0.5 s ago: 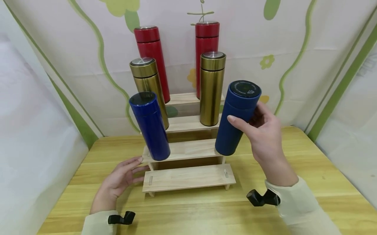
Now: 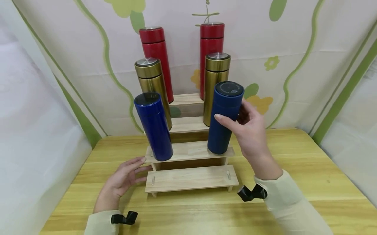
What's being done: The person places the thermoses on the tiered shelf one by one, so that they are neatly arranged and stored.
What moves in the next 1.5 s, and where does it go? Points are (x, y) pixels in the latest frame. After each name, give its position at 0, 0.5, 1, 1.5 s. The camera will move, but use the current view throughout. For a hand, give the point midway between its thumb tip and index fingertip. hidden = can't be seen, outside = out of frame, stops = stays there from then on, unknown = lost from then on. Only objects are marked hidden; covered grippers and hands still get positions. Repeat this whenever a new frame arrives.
right hand: (224, 106) (222, 109) (225, 117) unknown

